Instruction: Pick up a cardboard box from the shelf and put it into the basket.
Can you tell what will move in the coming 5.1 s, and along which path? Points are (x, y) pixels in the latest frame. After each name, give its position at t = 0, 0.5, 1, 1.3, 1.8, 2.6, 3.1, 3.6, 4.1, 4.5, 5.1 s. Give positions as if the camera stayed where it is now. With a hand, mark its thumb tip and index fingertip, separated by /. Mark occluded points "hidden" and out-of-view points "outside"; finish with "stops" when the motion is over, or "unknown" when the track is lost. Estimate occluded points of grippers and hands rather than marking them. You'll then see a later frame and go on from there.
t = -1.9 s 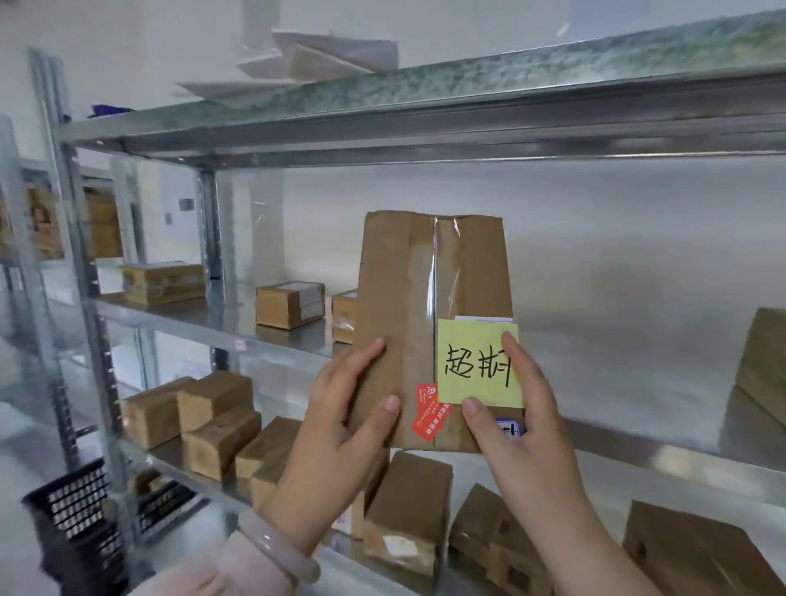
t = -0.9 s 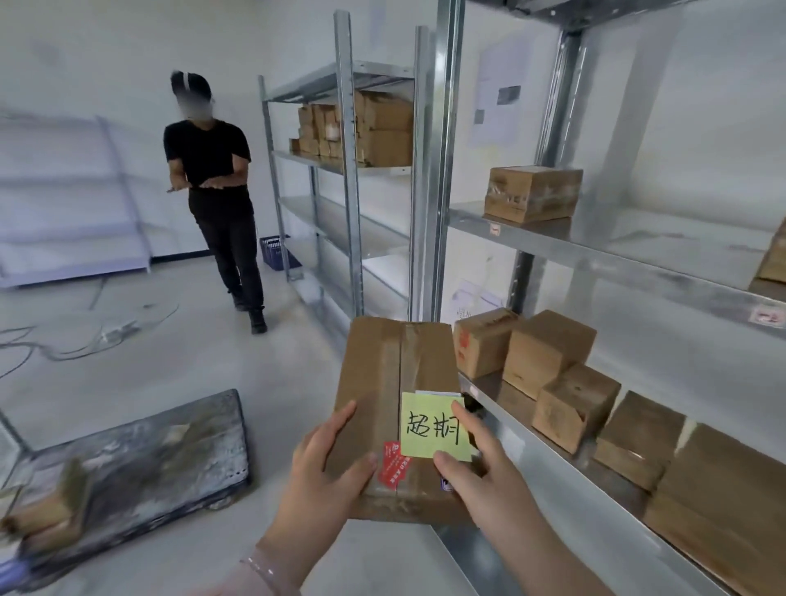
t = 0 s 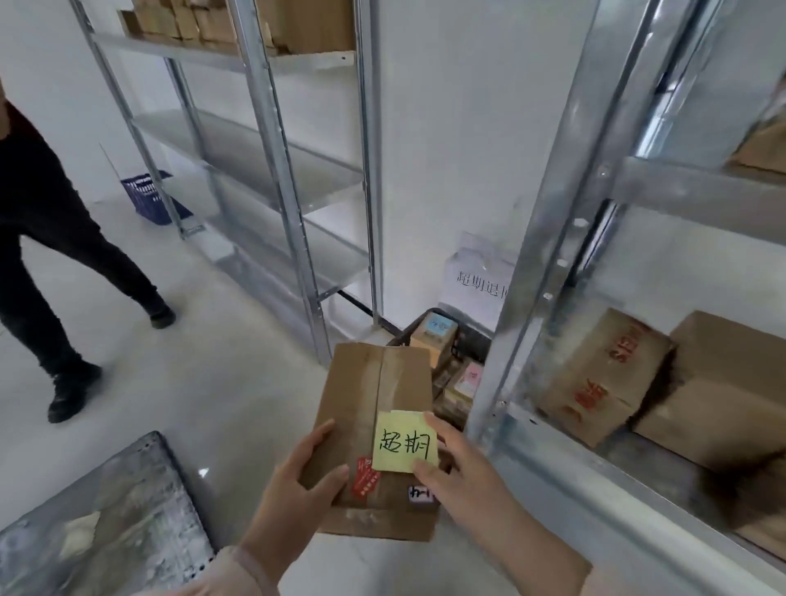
flat cardboard box with yellow note: (375, 440) (390, 390) (421, 399) (431, 422) (419, 384) hidden hidden hidden hidden hidden hidden
left hand: (344, 471)/(338, 425) (369, 406)/(371, 378) (403, 407)/(408, 386) (405, 439)/(415, 415) (415, 417)/(430, 395) outside unknown
right hand: (412, 457)/(423, 411) (403, 424)/(421, 392) (420, 410)/(435, 383) (421, 432)/(435, 405) (414, 429)/(443, 405) outside unknown

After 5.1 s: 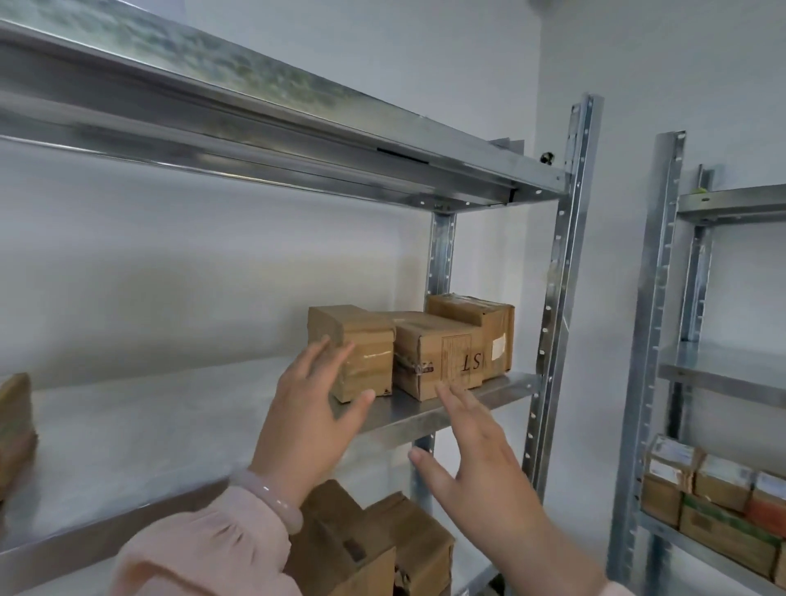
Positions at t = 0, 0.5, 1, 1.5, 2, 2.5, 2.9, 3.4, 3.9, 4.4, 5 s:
narrow taped cardboard box: (351, 350) (355, 350) (326, 331) (298, 321) (302, 328) (273, 366) (282, 364) stops
cardboard box printed ST: (435, 354) (435, 354) (435, 354) (435, 354) (435, 354) (435, 354) (435, 354) (438, 343) (422, 306) (415, 297) (410, 310)
left hand: (369, 391)/(353, 338) (362, 347)/(347, 311) (307, 345)/(289, 315) (257, 330)/(273, 332) (296, 329)/(272, 301) (277, 332)/(254, 320) (437, 314)/(411, 281) (435, 349)/(426, 319) (437, 332)/(417, 313) (430, 323)/(396, 292) (408, 330)/(375, 309)
right hand: (411, 445)/(442, 374) (384, 399)/(401, 345) (386, 333)/(376, 331) (360, 332)/(364, 313) (337, 335)/(341, 312) (354, 341)/(351, 308) (467, 318)/(464, 297) (483, 334)/(484, 306) (477, 314)/(452, 304) (444, 329)/(454, 301) (444, 324)/(454, 294)

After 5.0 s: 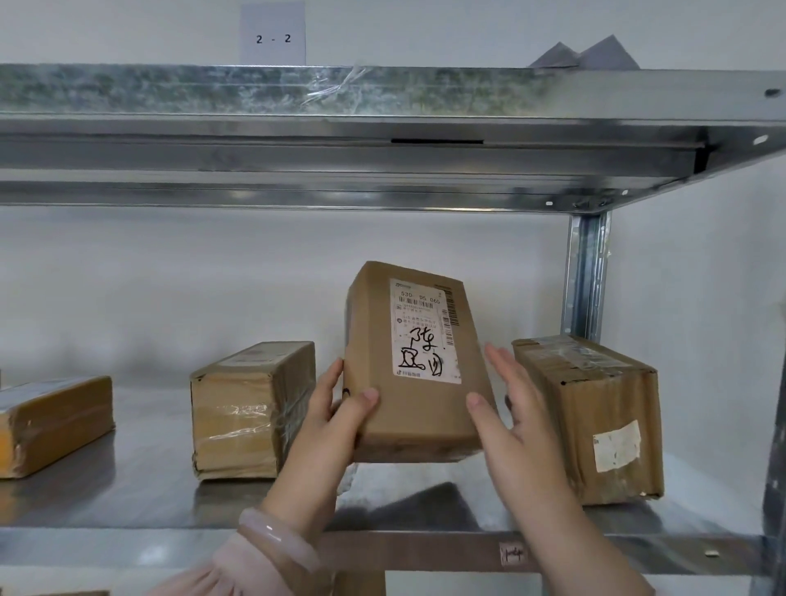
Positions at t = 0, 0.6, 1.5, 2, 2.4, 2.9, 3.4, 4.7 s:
cardboard box printed ST: (411, 362) (411, 424) (409, 425) (409, 425) (409, 425) (409, 425) (409, 425) hidden
worn cardboard box with pink note and shipping label: (592, 417) (592, 417) (592, 358) (608, 355) (616, 361) (597, 350) outside hidden
left hand: (376, 395)/(352, 356) (383, 376)/(370, 362) (627, 350)/(550, 320) (546, 358)/(543, 352) (563, 386)/(538, 354) (598, 419)/(547, 346) outside unknown
right hand: (465, 393)/(481, 343) (456, 391)/(465, 356) (632, 412)/(631, 350) (772, 384)/(691, 344) (739, 422)/(731, 368) (660, 441)/(699, 356) outside unknown

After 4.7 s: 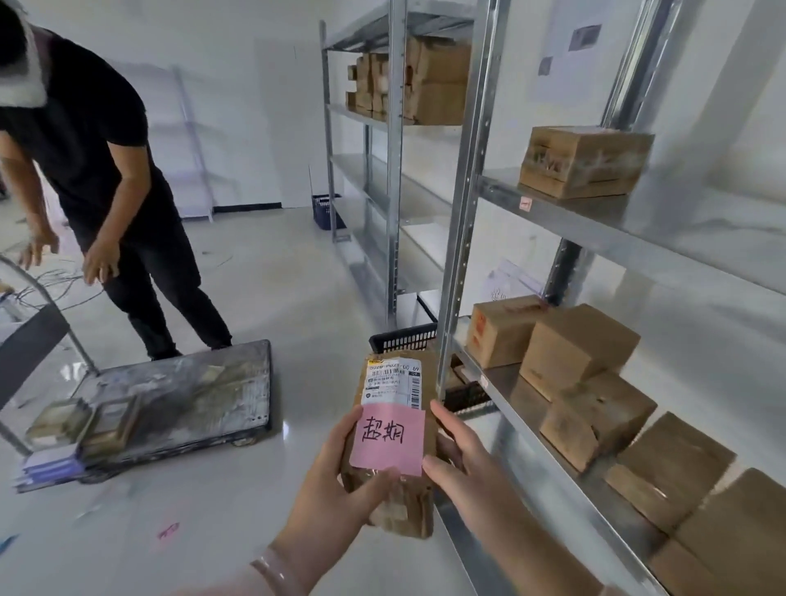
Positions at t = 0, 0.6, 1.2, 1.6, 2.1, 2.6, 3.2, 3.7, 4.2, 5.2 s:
worn cardboard box with pink note and shipping label: (393, 440) (356, 325) (383, 295) (394, 299) (405, 336) (404, 362) stops
cardboard box with red lettering and blue note: (505, 329) (505, 329) (505, 329) (505, 329) (505, 329) (505, 329) (505, 329) (505, 329) (511, 315) (502, 293)
left hand: (391, 475)/(366, 411) (345, 331)/(343, 302) (371, 297)/(375, 279) (388, 298)/(392, 291) (391, 338)/(401, 322) (391, 364)/(402, 349) (399, 318)/(414, 306) (429, 314)/(450, 289) (489, 319)/(502, 296) (458, 276)/(474, 272)
right hand: (419, 458)/(430, 402) (359, 317)/(377, 301) (387, 297)/(395, 281) (393, 296)/(406, 289) (397, 335)/(411, 336) (397, 351)/(409, 355) (393, 323)/(419, 317) (421, 332)/(454, 324) (463, 330)/(495, 325) (517, 303)/(525, 305)

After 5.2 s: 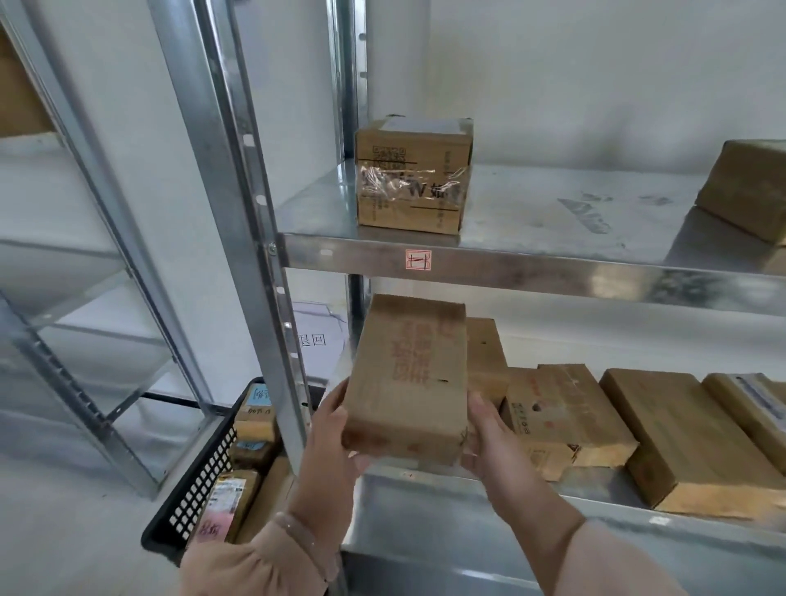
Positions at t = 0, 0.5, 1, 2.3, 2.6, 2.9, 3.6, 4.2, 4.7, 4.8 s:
cardboard box with red lettering and blue note: (409, 377) (441, 405) (412, 467) (205, 493) (210, 512) (203, 502) stops
plain cardboard box with white label: (485, 359) (485, 359) (485, 359) (485, 359) (485, 359) (485, 359) (485, 359) (463, 372) (439, 368) (432, 367)
left hand: (358, 407)/(361, 379) (434, 442)/(409, 406) (397, 515)/(382, 476) (180, 507)/(176, 483) (180, 529)/(175, 504) (186, 512)/(181, 485) (302, 484)/(306, 439) (461, 410)/(442, 366) (432, 347)/(410, 332) (432, 346)/(393, 332)
right hand: (471, 390)/(451, 375) (487, 432)/(504, 381) (450, 508)/(462, 435) (208, 500)/(228, 469) (218, 506)/(232, 476) (214, 504)/(224, 466) (320, 503)/(337, 445) (486, 418)/(503, 376) (458, 370)/(468, 343) (444, 376)/(443, 344)

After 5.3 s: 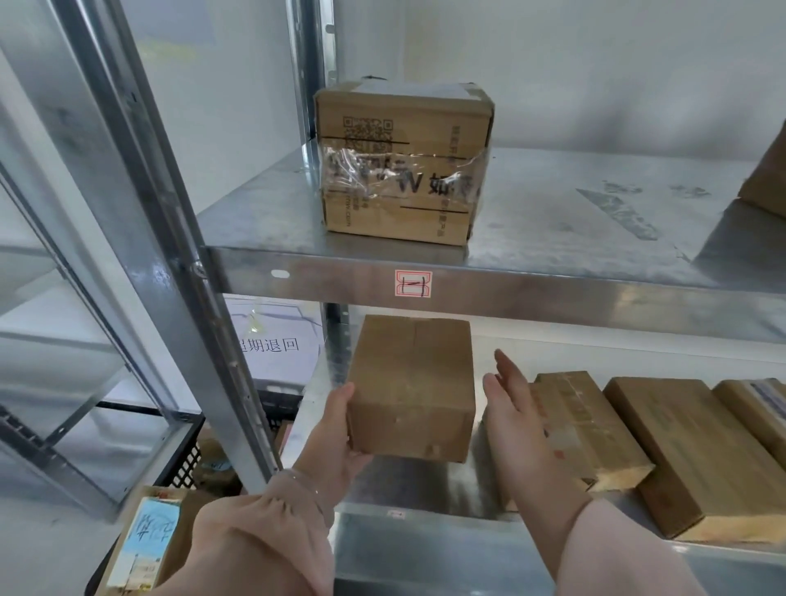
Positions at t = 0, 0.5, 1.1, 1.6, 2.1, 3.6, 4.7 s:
plain cardboard box with white label: (411, 387) (413, 409) (388, 410) stops
small cardboard box with pink note: (553, 442) (553, 442) (553, 442) (520, 416) (544, 413) outside (250, 543)
left hand: (355, 385)/(371, 390) (379, 396)/(388, 403) (445, 395)/(427, 343) (549, 432)/(496, 398) (503, 423)/(519, 421) outside (227, 591)/(228, 560)
right hand: (486, 371)/(491, 344) (435, 412)/(452, 375) (542, 436)/(568, 402) (561, 459)/(549, 419) (592, 411)/(586, 383) outside outside/(262, 555)

